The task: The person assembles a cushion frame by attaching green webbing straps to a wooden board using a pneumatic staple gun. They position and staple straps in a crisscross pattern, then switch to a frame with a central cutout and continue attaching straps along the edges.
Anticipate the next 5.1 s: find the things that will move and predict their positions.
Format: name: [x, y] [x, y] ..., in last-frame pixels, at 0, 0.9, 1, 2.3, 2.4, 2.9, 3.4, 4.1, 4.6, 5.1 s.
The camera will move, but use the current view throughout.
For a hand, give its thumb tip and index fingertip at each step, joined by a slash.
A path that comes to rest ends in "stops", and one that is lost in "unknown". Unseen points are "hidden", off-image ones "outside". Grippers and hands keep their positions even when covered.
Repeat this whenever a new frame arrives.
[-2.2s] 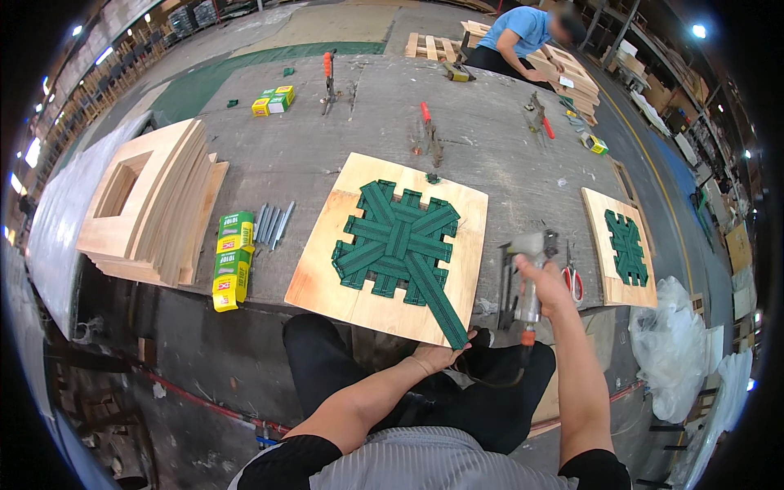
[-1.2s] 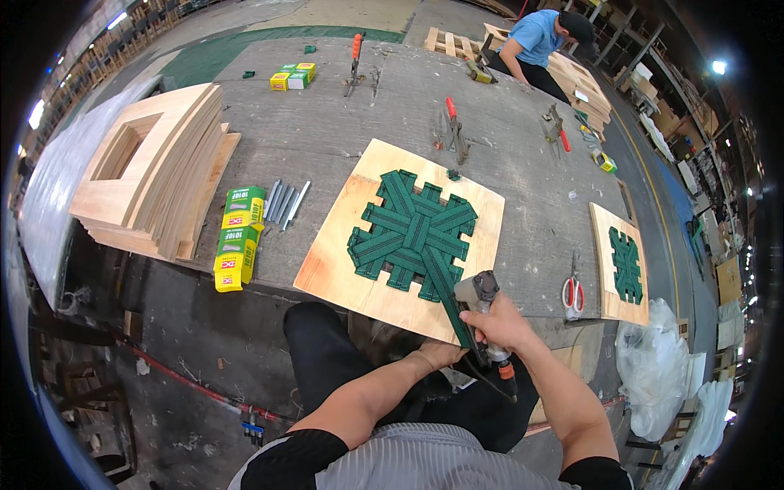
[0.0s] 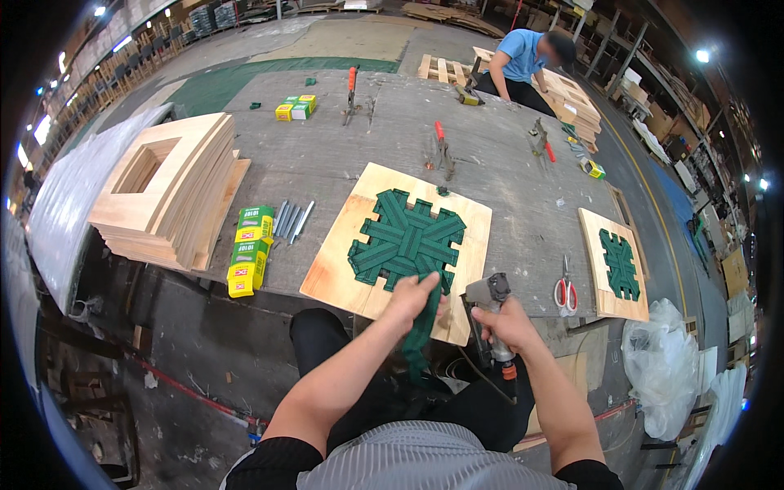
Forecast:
pneumatic staple gun: [492, 312] [475, 308] [476, 307] [531, 266] stops
red and white scissors: [565, 288] [565, 288] [565, 288] [565, 288] [565, 288] [561, 284] [554, 285] [470, 299] [454, 304] [567, 291]
long green webbing strap: [421, 325] [417, 320] [417, 319] [438, 293] [436, 293] [436, 297] [419, 323] [419, 315] [423, 319] hidden
left hand: [438, 276]/[443, 290] [432, 262]/[437, 273] [432, 261]/[438, 274] [447, 305]/[434, 308] [444, 305]/[431, 309] [442, 306]/[430, 307] [420, 303]/[424, 312] [431, 263]/[434, 275] [429, 261]/[435, 265] [409, 256]/[412, 253]
right hand: [473, 311]/[477, 306] [455, 310]/[463, 307] [454, 310]/[463, 306] [530, 242]/[526, 249] [529, 246]/[527, 254] [554, 297]/[568, 283] [546, 293]/[555, 270] [474, 308]/[468, 289] [459, 323]/[452, 301] [566, 297]/[574, 292]

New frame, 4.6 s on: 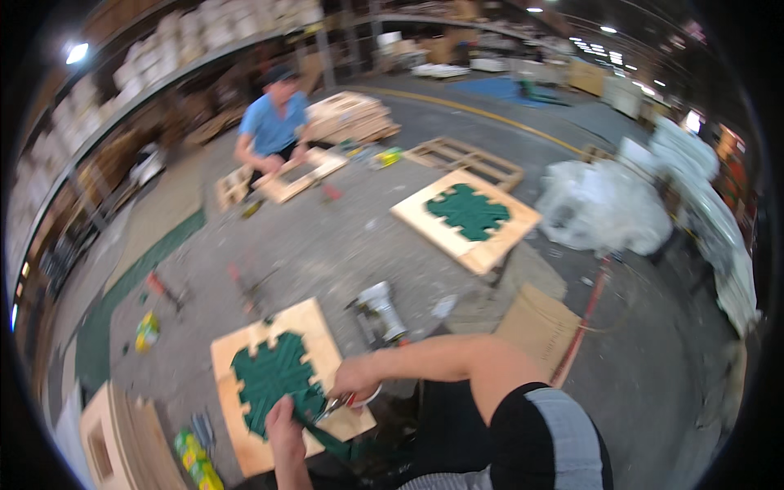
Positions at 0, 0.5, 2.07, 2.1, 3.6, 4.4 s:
red and white scissors: [343, 402] [429, 294] hidden hidden [433, 291] [433, 291]
wooden board with woven green webbing: [279, 382] [279, 382] [279, 382] [279, 382] [284, 384] [334, 331]
long green webbing strap: [325, 437] hidden hidden hidden [299, 487] [364, 458]
red-handled toggle clamp: [245, 292] [245, 292] [262, 274] [262, 277] [232, 280] [232, 280]
left hand: [286, 398]/[295, 395] [271, 407]/[276, 399] [314, 389]/[287, 365] [314, 390]/[287, 366] [258, 482]/[274, 470] [340, 438]/[371, 430]
right hand: [359, 412]/[340, 401] [430, 302]/[435, 289] [223, 245]/[228, 244] [222, 246]/[226, 246] [380, 382]/[376, 388] [379, 369]/[371, 358]

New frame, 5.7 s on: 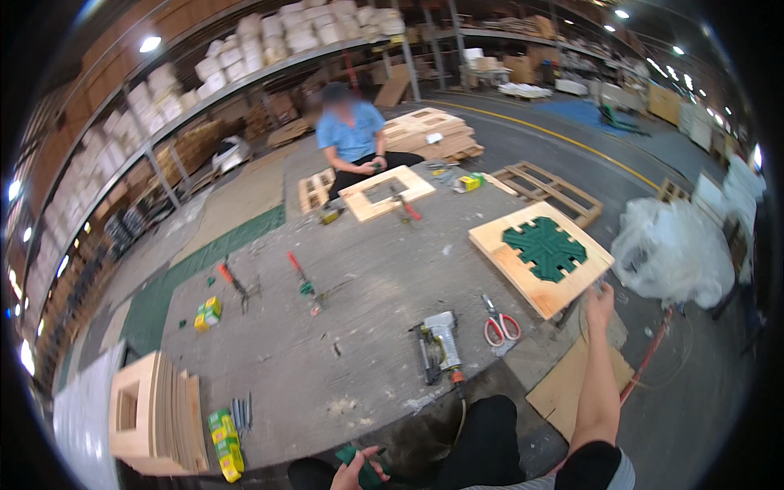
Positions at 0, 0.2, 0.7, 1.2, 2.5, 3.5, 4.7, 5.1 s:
wooden frame with square cutout: [127, 407] [127, 407] [127, 407] [127, 410] [89, 430] [98, 463] [199, 367] [266, 380]
long green webbing strap: [359, 465] [363, 440] [331, 428] [340, 413] [337, 418] [338, 415] [393, 437] [419, 418]
left hand: [363, 450]/[379, 447] [371, 442]/[382, 433] [309, 462]/[282, 436] [162, 404]/[137, 399] [107, 487]/[91, 465] unknown
right hand: [590, 283]/[603, 280] [520, 342]/[520, 337] [329, 428]/[332, 428] [331, 408]/[341, 407] [326, 408]/[335, 407] [331, 406]/[327, 404] [380, 436]/[378, 435] [411, 413]/[405, 406]

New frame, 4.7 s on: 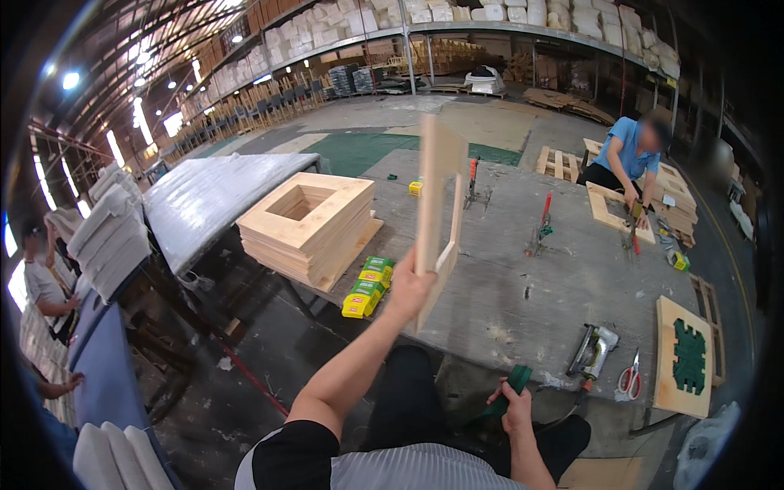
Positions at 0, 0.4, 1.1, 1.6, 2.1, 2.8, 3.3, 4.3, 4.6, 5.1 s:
wooden frame with square cutout: [445, 214] [504, 267] [516, 286] [581, 290] [503, 324] [488, 331] [499, 329] [519, 333] [523, 332] [523, 327]
long green webbing strap: [510, 390] [552, 389] [543, 375] [531, 386] [520, 397] [519, 426] [501, 433] [517, 429] [516, 434] [472, 374]
left hand: [429, 275]/[426, 242] [496, 349]/[506, 312] [502, 370]/[522, 340] [563, 400]/[567, 352] [411, 332]/[433, 335] [410, 340]/[414, 329] [424, 335]/[427, 324] [449, 346]/[446, 332] [439, 350]/[435, 337] [478, 352]/[490, 356]
right hand: [504, 381]/[501, 379] [554, 380]/[550, 372] [551, 342]/[557, 335] [563, 352]/[579, 339] [434, 383]/[447, 351] [512, 401]/[501, 406] [521, 406]/[513, 411] [546, 399]/[539, 405] [542, 405]/[535, 409] [470, 389]/[472, 382]

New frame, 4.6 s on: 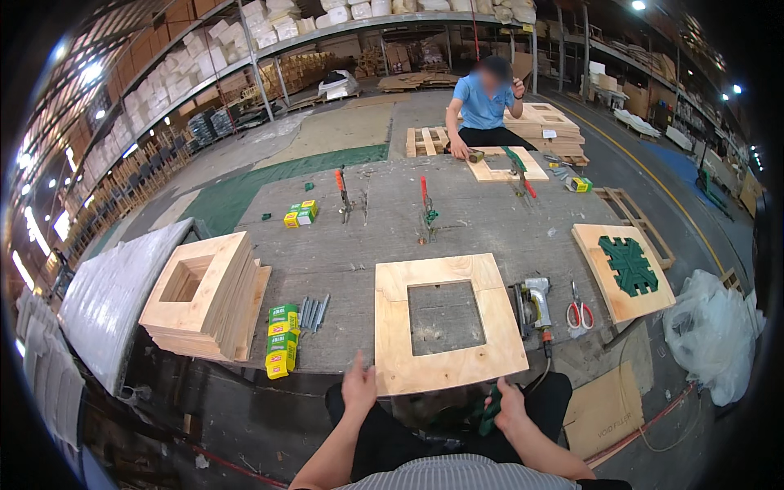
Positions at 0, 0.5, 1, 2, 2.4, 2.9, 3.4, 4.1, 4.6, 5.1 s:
long green webbing strap: [490, 412] [414, 384] [386, 377] [383, 374] [384, 378] [395, 392] [406, 394] [447, 342] [514, 351] [498, 364]
left hand: [372, 372]/[363, 360] [409, 361]/[423, 358] [381, 337]/[378, 319] [379, 350]/[380, 325] [376, 342]/[375, 323] [388, 372]/[387, 357] [397, 364]/[393, 352] [460, 339]/[454, 300] [487, 412]/[499, 378] [474, 360]/[476, 348]
right hand: [500, 375]/[495, 381] [420, 398]/[418, 390] [449, 264]/[450, 247] [429, 191]/[435, 187] [477, 360]/[481, 342] [459, 360]/[468, 347] [463, 348]/[471, 335] [443, 367]/[437, 361] [546, 303]/[535, 311] [524, 365]/[511, 375]

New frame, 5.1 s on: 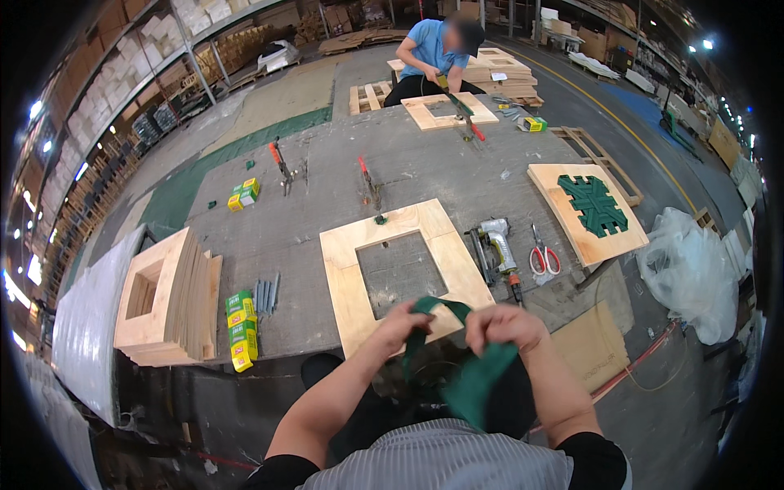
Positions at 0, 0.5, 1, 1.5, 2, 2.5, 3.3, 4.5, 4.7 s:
long green webbing strap: [459, 325] [450, 322] [406, 352] [408, 352] [406, 351] [405, 351] [409, 353] [388, 300] [387, 300]
left hand: [436, 322]/[438, 307] [437, 363]/[433, 352] [390, 325]/[411, 322] [407, 350]/[412, 347] [393, 341]/[394, 343] [399, 346]/[397, 343] [400, 344]/[396, 338] [373, 289]/[367, 275] [374, 291]/[368, 278]
right hand: [483, 327]/[472, 338] [482, 274]/[459, 270] [399, 385]/[391, 391] [412, 332]/[409, 332] [414, 340]/[414, 335] [415, 341]/[414, 336] [415, 338]/[415, 333] [376, 242]/[378, 242] [375, 243]/[377, 242]

